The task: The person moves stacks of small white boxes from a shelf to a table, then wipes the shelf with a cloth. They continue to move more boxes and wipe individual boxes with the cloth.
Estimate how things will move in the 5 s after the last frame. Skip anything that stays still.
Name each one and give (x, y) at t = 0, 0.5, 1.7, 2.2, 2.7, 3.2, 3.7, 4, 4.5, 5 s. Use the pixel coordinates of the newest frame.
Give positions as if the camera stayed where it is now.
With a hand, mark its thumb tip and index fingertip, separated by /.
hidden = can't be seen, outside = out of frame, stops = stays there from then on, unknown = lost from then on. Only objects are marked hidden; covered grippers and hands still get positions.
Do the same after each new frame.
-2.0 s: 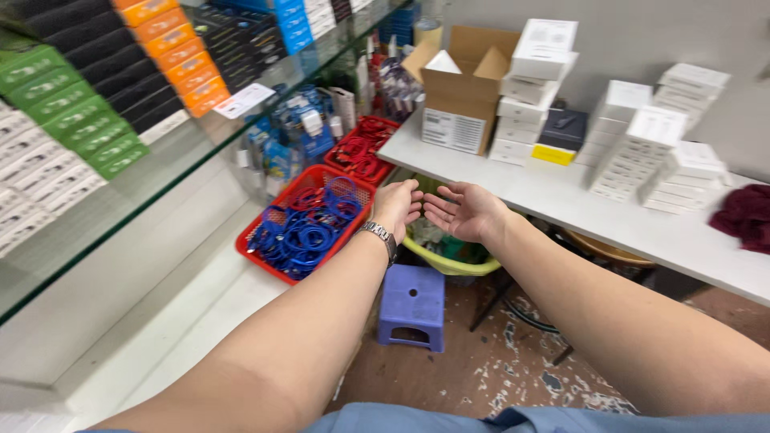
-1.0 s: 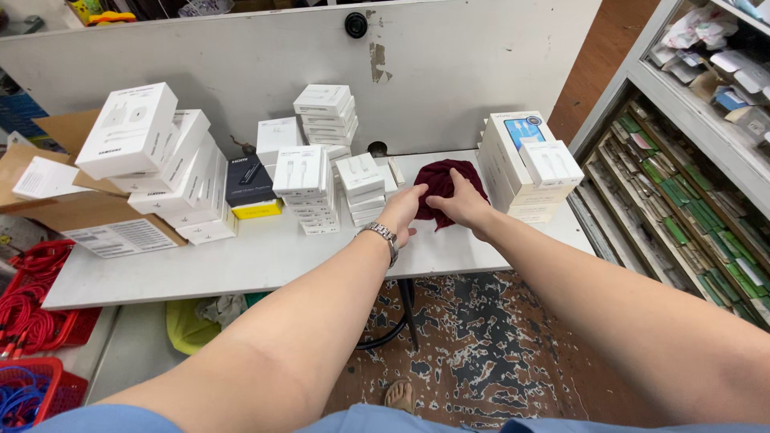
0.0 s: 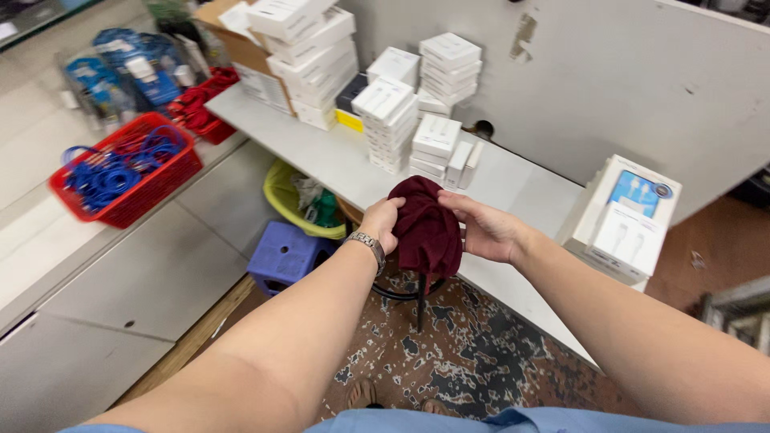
maroon cloth: (426, 229) (258, 257) outside outside outside (6, 267) (50, 235) (93, 185) (10, 232) outside
left hand: (408, 196)/(415, 195) (145, 244)/(146, 242) outside outside outside outside outside outside outside outside
right hand: (447, 203)/(437, 198) (245, 203)/(252, 202) outside outside outside outside outside (30, 204)/(53, 179) outside outside

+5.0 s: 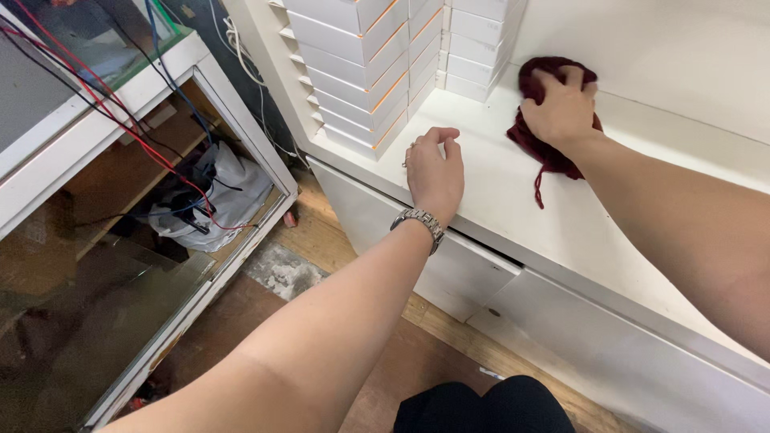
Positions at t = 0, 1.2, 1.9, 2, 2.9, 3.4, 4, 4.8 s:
maroon cloth: (555, 114) (455, 154) (620, 239) (623, 232) outside (600, 141) (460, 155) (540, 219)
left hand: (452, 141)/(455, 138) (415, 142)/(405, 130) (573, 181)/(564, 165) (579, 178)/(568, 162) (599, 164)/(570, 143) (515, 130)/(509, 123) (415, 154)/(404, 145) (429, 140)/(414, 136)
right hand: (531, 105)/(539, 74) (420, 157)/(421, 130) (566, 248)/(579, 213) (572, 255)/(586, 220) (769, 164)/outside (553, 131)/(585, 104) (427, 162)/(428, 136) (529, 229)/(518, 206)

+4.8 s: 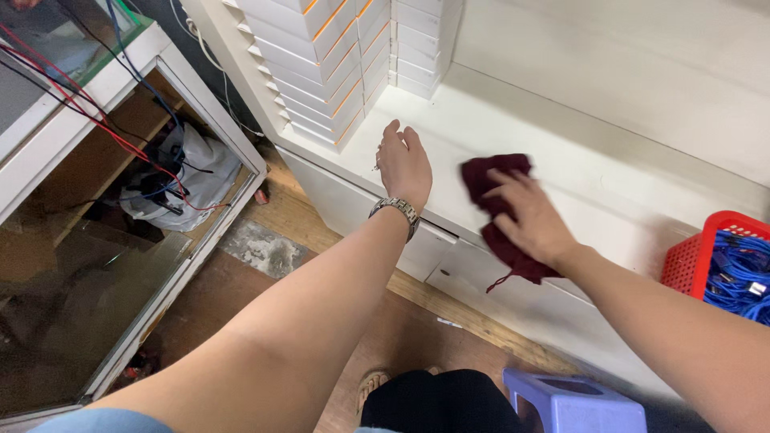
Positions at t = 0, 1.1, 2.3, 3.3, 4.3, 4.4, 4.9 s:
maroon cloth: (508, 210) (615, 149) (615, 149) (521, 113) (578, 190) (620, 193) (544, 202)
left hand: (409, 131)/(396, 126) (437, 86)/(430, 82) (452, 82)/(442, 72) (438, 145)/(413, 131) (449, 149)/(449, 155) (454, 152)/(454, 156) (498, 155)/(496, 143)
right hand: (500, 218)/(492, 196) (464, 97)/(467, 80) (480, 72)/(464, 76) (486, 109)/(499, 79) (559, 197)/(572, 162) (596, 179)/(628, 153) (550, 197)/(555, 161)

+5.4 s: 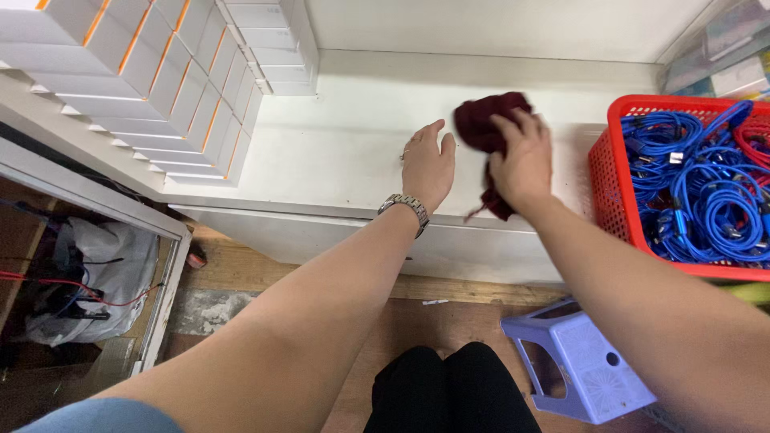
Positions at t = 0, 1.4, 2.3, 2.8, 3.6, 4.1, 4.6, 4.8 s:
maroon cloth: (496, 144) (290, 158) (512, 252) outside hidden hidden hidden hidden
left hand: (449, 134)/(440, 121) (253, 162)/(225, 151) (444, 207)/(419, 187) outside unknown
right hand: (499, 156)/(499, 118) (271, 178)/(254, 140) (499, 240)/(476, 227) outside unknown

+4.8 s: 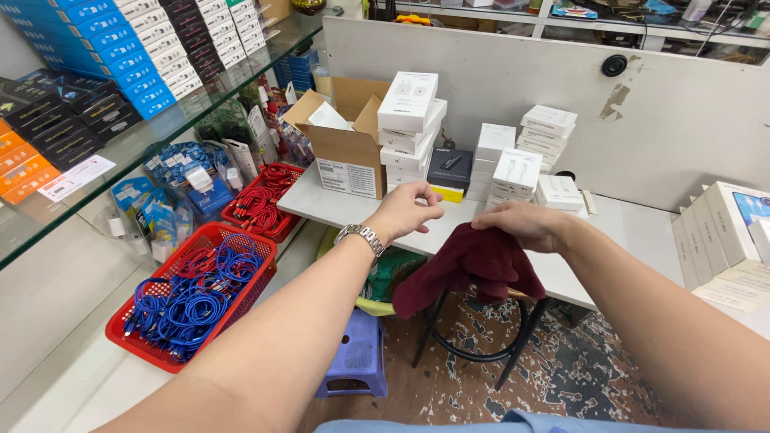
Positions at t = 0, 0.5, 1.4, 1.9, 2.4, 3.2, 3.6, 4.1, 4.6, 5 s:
maroon cloth: (472, 265) (645, 252) (675, 237) (639, 234) (631, 212) stops
short stack of small white boxes: (561, 195) (561, 195) (561, 195) (561, 195) (579, 187) (581, 169) stops
tall stack of white cable boxes: (515, 178) (515, 178) (515, 178) (515, 178) (515, 178) (515, 178) (515, 178) (532, 182) (512, 180) (541, 183)
left hand: (446, 213)/(436, 209) (548, 218)/(540, 211) (470, 156)/(462, 167) (504, 238)/(505, 247) (542, 204)/(538, 215) (538, 222)/(540, 226) (451, 197)/(447, 212) (494, 189)/(496, 204) (480, 180)/(489, 201) (506, 186)/(512, 207)
right hand: (476, 224)/(470, 231) (605, 198)/(592, 209) (626, 165)/(619, 184) (607, 190)/(602, 194) (588, 205)/(582, 204) (591, 202)/(589, 206) (534, 194)/(524, 221) (543, 192)/(525, 222) (525, 192)/(520, 217) (553, 195)/(534, 214)

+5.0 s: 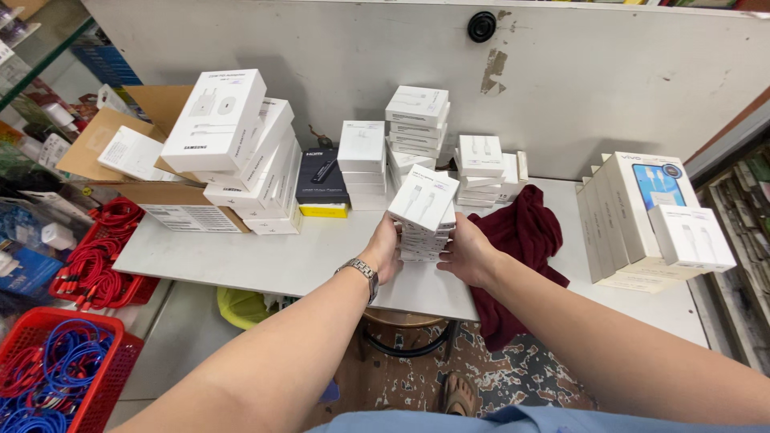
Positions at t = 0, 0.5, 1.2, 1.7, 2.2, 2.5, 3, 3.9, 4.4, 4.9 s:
maroon cloth: (520, 247) (520, 247) (520, 247) (520, 247) (520, 247) (520, 247) (492, 295) outside outside outside
tall stack of white cable boxes: (423, 213) (454, 205) (438, 200) stops
stack of white charger boxes: (365, 164) (365, 164) (365, 164) (361, 167) (352, 198) (348, 224) (366, 258) (366, 258) (366, 258) hidden
white charger box: (362, 143) (362, 143) (362, 143) (369, 146) (370, 176) (370, 197) (361, 200) (353, 199) (345, 267) (333, 273)
left hand: (394, 205)/(410, 222) (423, 196)/(437, 207) (355, 203)/(359, 202) (369, 228)/(366, 211) (364, 263)/(353, 237) (366, 281)/(356, 255) (422, 282)/(423, 284) (389, 243)/(332, 226) (292, 281)/(342, 270) (272, 299)/(330, 274)
right hand: (447, 213)/(433, 231) (475, 201)/(456, 216) (397, 216)/(395, 218) (383, 212)/(381, 205) (380, 245)/(380, 229) (380, 266)/(374, 254) (487, 275)/(508, 267) (468, 271)/(440, 261) (374, 334)/(365, 300) (365, 341)/(360, 291)

